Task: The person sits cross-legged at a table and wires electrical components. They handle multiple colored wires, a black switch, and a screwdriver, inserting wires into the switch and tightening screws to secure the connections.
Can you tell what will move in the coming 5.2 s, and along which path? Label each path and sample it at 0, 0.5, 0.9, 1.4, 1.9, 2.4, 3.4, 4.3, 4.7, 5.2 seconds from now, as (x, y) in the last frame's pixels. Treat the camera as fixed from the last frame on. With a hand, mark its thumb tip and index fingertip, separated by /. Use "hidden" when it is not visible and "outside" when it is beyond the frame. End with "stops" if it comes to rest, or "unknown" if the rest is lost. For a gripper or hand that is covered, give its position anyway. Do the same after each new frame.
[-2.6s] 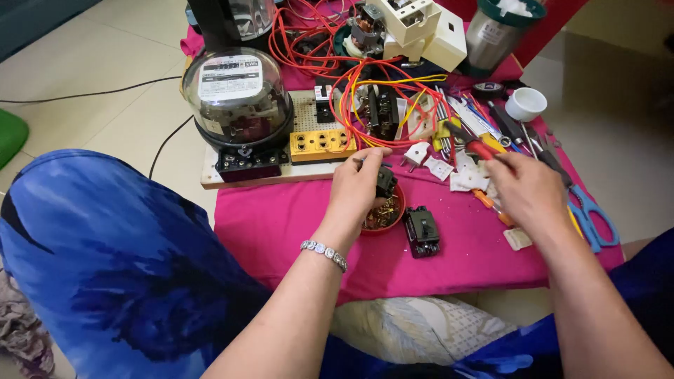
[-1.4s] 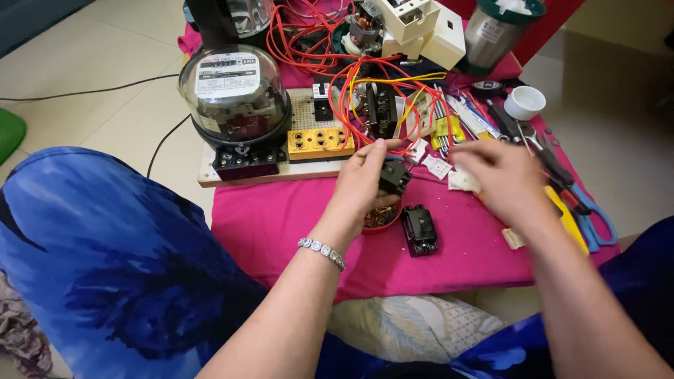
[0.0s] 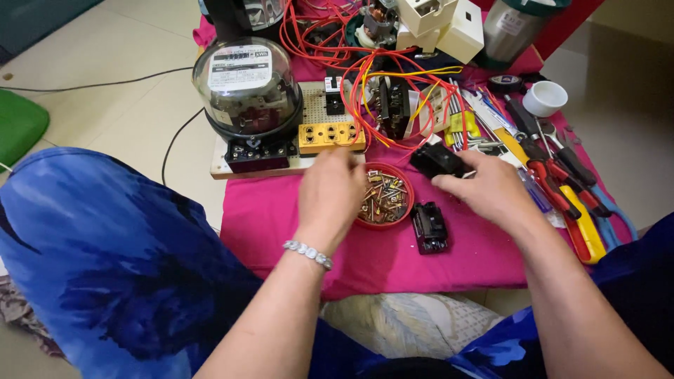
black switch: (437, 161) (434, 168) (409, 176) (386, 181) stops
red bowl of screws: (380, 196) (347, 202) (318, 204) stops
bunch of short yellow and blue wires: (492, 104) (492, 104) (492, 104) (492, 104) (492, 104) (492, 104) (492, 104) (492, 104) (478, 107) (484, 96)
left hand: (362, 166)/(354, 164) (311, 188)/(315, 181) (300, 170)/(293, 160) (417, 184)/(423, 167) (420, 168)/(428, 152) (422, 168)/(430, 154) (424, 173)/(432, 160) (425, 175)/(432, 162) (430, 172)/(436, 163) (457, 105)/(445, 105)
right hand: (440, 186)/(452, 164) (433, 190)/(442, 169) (417, 194)/(420, 166) (499, 147)/(498, 147) (482, 141)/(496, 143) (503, 140)/(507, 139) (496, 140)/(497, 138) (482, 147)/(485, 151) (483, 138)/(485, 137) (469, 136)/(468, 124)

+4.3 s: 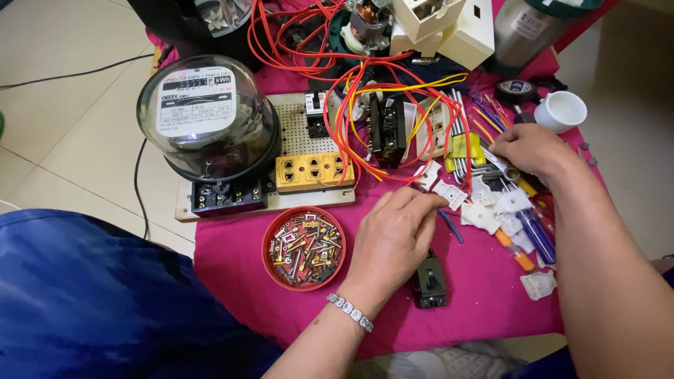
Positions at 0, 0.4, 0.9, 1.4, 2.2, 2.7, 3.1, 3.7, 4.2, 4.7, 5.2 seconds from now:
bunch of short yellow and blue wires: (488, 119) (497, 121) (507, 138) (505, 160) (482, 194) (487, 195) (482, 197) (483, 197) (484, 198) (482, 203) (474, 198)
left hand: (432, 218)/(441, 203) (438, 218)/(446, 206) (473, 123)/(457, 115) (456, 121)/(452, 119) (441, 152)/(438, 160) (445, 149)/(444, 157) (442, 152)/(443, 157) (444, 152)/(444, 156) (444, 153)/(445, 157) (447, 151)/(446, 151) (439, 152)/(443, 146)
right hand: (495, 151)/(497, 154) (497, 143)/(499, 139) (483, 154)/(483, 136) (480, 172)/(478, 156) (509, 149)/(508, 146) (512, 148)/(509, 148) (513, 147)/(512, 140) (512, 148)/(514, 147) (511, 148)/(512, 149) (528, 124)/(523, 120) (534, 146)/(523, 150)

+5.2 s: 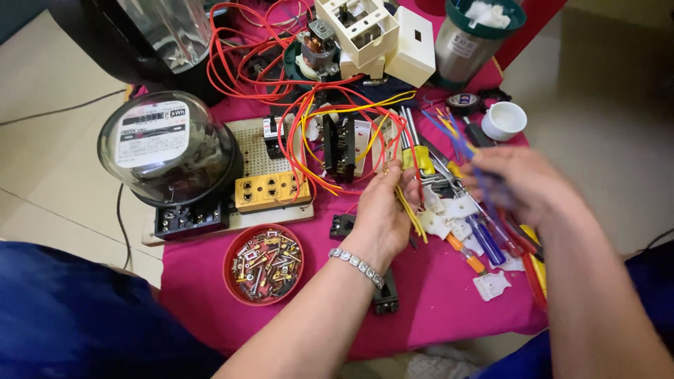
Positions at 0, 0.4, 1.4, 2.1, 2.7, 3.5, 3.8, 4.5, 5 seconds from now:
bunch of short yellow and blue wires: (411, 211) (425, 192) (418, 189) (412, 185) (406, 190) (402, 190) (417, 207) (420, 215) (425, 216)
left hand: (393, 168)/(398, 162) (386, 160)/(391, 152) (389, 146)/(382, 140) (382, 147)/(378, 140) (381, 151)/(378, 145) (380, 158)/(384, 150) (401, 163)/(400, 154) (402, 177)/(398, 169) (407, 173)/(408, 174)
right hand: (478, 158)/(471, 162) (441, 188)/(438, 185) (448, 176)/(433, 180) (454, 184)/(447, 177) (451, 176)/(443, 175) (476, 153)/(460, 155) (442, 176)/(441, 170) (418, 183)/(420, 177) (422, 179)/(423, 172)

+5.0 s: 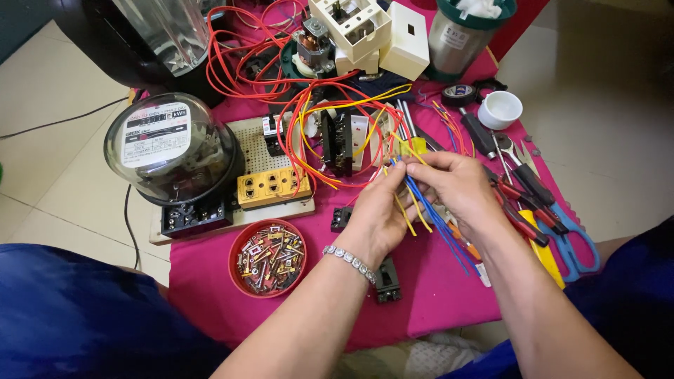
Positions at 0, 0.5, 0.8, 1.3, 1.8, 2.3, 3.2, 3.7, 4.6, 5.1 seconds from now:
bunch of short yellow and blue wires: (419, 204) (421, 198) (421, 199) (419, 202) (411, 196) (407, 196) stops
left hand: (400, 162)/(402, 164) (401, 161)/(404, 161) (399, 164)/(401, 163) (405, 166)/(403, 164) (391, 161)/(389, 161) stops
right hand: (414, 167)/(416, 161) (414, 169)/(415, 158) (412, 165)/(414, 155) (413, 169)/(416, 159) (412, 168)/(409, 160) (459, 159)/(459, 148) (452, 146)/(454, 145) (465, 142)/(463, 145) (417, 175)/(420, 169) (420, 171)/(421, 173)

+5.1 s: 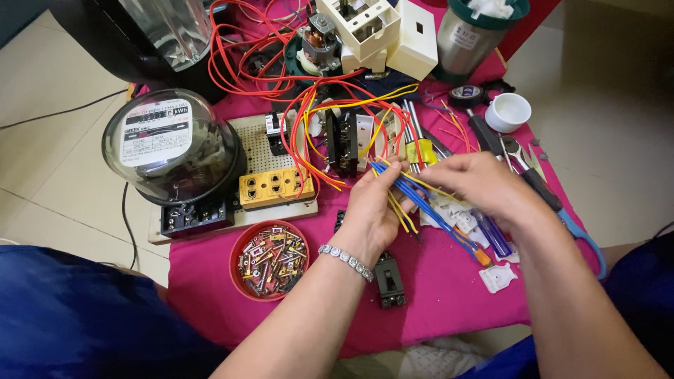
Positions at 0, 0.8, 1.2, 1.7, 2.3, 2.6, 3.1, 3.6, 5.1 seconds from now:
right hand: (428, 176)/(428, 177) (475, 155)/(482, 160) (480, 157)/(482, 158) (477, 149)/(482, 158) (470, 156)/(474, 157) (469, 154)/(477, 154) (471, 153)/(476, 151) (461, 167)/(464, 165) (475, 154)/(472, 157)

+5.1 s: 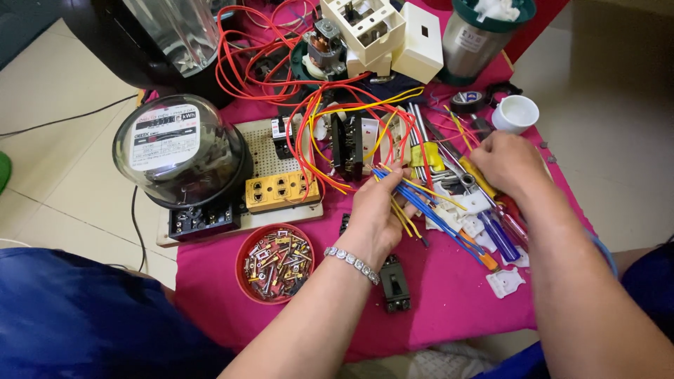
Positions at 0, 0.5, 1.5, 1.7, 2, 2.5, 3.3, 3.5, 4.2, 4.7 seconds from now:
bunch of short yellow and blue wires: (420, 200) (421, 200) (405, 207) (402, 211) (411, 221) (410, 225) (414, 219) (414, 219) (414, 237) (479, 240)
left hand: (397, 169)/(395, 166) (400, 171)/(401, 168) (377, 172)/(382, 167) (373, 171)/(378, 172) (394, 176)/(391, 179) (400, 183)/(393, 184) (400, 179)/(400, 174) (400, 181)/(397, 176) (398, 181)/(405, 181) (364, 206)/(359, 189)
right hand: (481, 157)/(478, 159) (497, 148)/(498, 144) (458, 189)/(451, 186) (445, 211)/(439, 207) (420, 213)/(418, 207) (411, 208)/(411, 206) (410, 199)/(414, 201) (405, 206)/(409, 201) (405, 220)/(409, 218) (465, 229)/(475, 230)

